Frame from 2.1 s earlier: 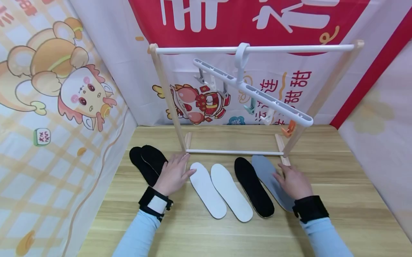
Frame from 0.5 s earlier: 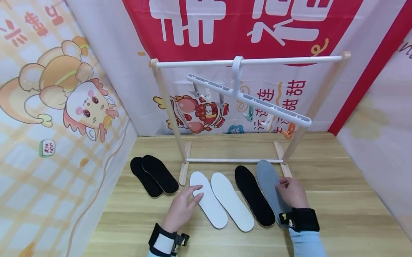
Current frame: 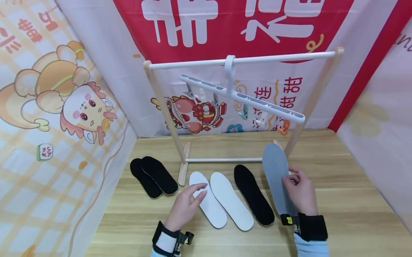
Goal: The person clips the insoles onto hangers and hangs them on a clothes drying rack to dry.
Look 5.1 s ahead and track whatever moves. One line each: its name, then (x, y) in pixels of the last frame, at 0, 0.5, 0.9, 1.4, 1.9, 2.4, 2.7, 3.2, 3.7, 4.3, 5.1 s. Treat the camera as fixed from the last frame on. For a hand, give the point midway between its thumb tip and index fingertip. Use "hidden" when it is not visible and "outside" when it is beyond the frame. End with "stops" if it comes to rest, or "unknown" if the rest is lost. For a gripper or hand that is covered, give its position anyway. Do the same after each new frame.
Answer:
gray insole: (277, 178) (278, 175) (271, 175) (263, 173) (261, 171) (260, 169) (259, 169) (256, 166) (257, 163) (255, 161) (253, 158)
left hand: (204, 188) (212, 176) (219, 154) (231, 124) (238, 108) (244, 106) (245, 109) stops
right hand: (282, 172) (280, 172) (273, 173) (265, 171) (264, 169) (262, 168) (261, 167) (259, 164) (259, 160) (257, 158) (256, 155)

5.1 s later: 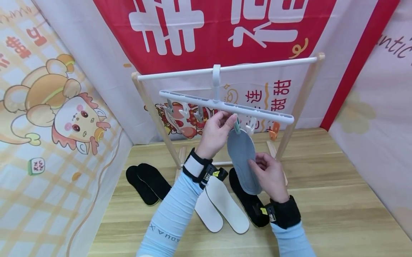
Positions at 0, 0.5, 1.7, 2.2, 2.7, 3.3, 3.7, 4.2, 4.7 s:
gray insole: (244, 161) (242, 161) (236, 152) (236, 146) (236, 144) stops
left hand: (234, 116) (233, 116) (231, 114) (233, 112) (234, 111) (232, 111) (230, 113) (220, 125) (207, 156)
right hand: (247, 158) (245, 157) (238, 152) (238, 146) (237, 144) (238, 145) (243, 149) (253, 164) (260, 176)

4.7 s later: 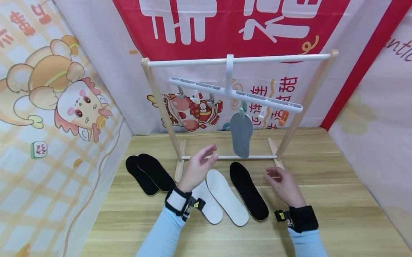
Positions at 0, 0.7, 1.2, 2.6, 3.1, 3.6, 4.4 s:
black insole: (248, 191) (248, 191) (246, 190) (249, 195) (260, 197) (269, 189) (269, 181)
left hand: (213, 149) (189, 192) (186, 202) (186, 205) (190, 203) (195, 202) (207, 183)
right hand: (263, 172) (258, 182) (246, 181) (246, 178) (260, 181) (271, 178) (272, 176)

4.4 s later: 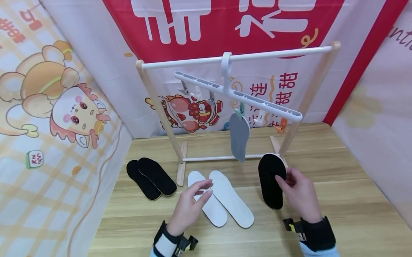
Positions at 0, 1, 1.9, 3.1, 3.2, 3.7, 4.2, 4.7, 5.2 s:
black insole: (272, 181) (269, 179) (267, 172) (265, 164) (265, 164) (264, 166) (264, 166) (264, 163) (263, 162)
left hand: (209, 185) (253, 120) (260, 116) (263, 117) stops
right hand: (275, 175) (272, 172) (269, 165) (268, 157) (268, 158) (267, 158) (267, 159) (268, 156) (268, 154)

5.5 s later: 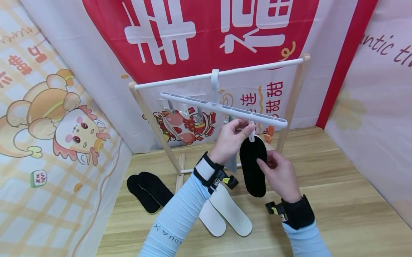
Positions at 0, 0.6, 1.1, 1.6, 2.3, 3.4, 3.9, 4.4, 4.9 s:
black insole: (254, 166) (253, 164) (253, 162) (251, 153) stops
left hand: (250, 124) (251, 126) (246, 127) (235, 133) (202, 161) (172, 205) (178, 212) (180, 214) (182, 215)
right hand: (257, 158) (256, 157) (254, 157) (254, 159) (266, 176) (246, 196) (226, 192) (218, 193) (218, 195)

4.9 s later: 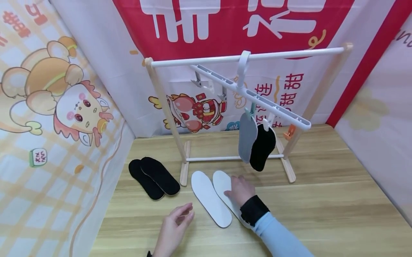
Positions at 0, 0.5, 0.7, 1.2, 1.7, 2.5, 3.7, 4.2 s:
white insole: (230, 199) (232, 202) (238, 204) (260, 206) (279, 198) (288, 194) (292, 184) (296, 182)
left hand: (190, 207) (191, 207) (192, 207) (196, 207) (210, 197) (270, 143) (293, 118) (300, 117)
right hand: (225, 188) (227, 185) (230, 186) (255, 190) (279, 187) (291, 185) (298, 176) (303, 173)

